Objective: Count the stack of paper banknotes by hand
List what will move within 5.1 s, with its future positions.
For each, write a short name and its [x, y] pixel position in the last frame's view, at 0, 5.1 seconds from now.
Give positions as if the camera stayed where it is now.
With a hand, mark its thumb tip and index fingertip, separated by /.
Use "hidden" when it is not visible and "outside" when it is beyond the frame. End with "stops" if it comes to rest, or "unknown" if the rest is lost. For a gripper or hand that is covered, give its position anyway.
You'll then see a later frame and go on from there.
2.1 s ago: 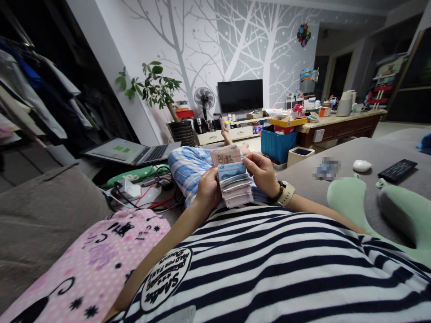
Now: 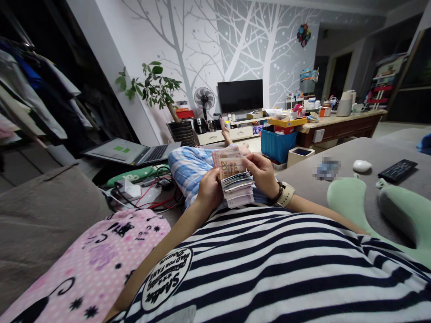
left hand: [227, 167]/[223, 169] [220, 159]/[219, 162]

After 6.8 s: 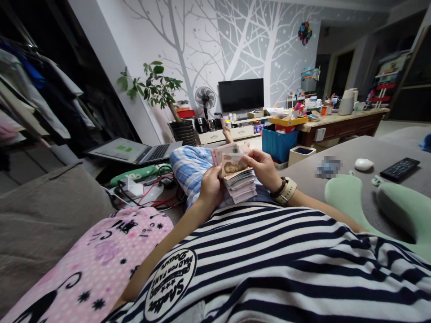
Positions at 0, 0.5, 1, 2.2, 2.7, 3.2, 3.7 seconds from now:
right hand: [236, 155]/[247, 163] [237, 154]/[245, 163] [242, 148]/[247, 163] [236, 153]/[248, 163] [238, 154]/[248, 162] [239, 153]/[248, 163] [241, 152]/[248, 164]

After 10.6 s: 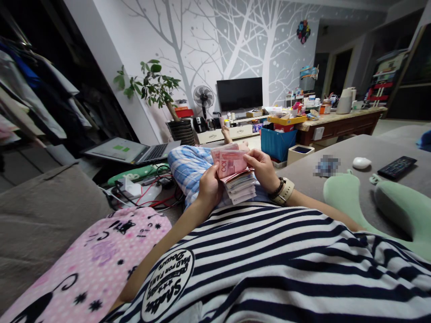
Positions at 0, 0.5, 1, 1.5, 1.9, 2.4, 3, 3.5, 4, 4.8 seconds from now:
left hand: [221, 159]/[222, 163] [222, 161]/[222, 162] [222, 163]/[221, 167] [224, 168]/[220, 168] [226, 163]/[223, 159] [226, 164]/[222, 163] [221, 162]/[221, 166] [221, 164]/[222, 167] [222, 164]/[221, 166] [225, 164]/[221, 162]

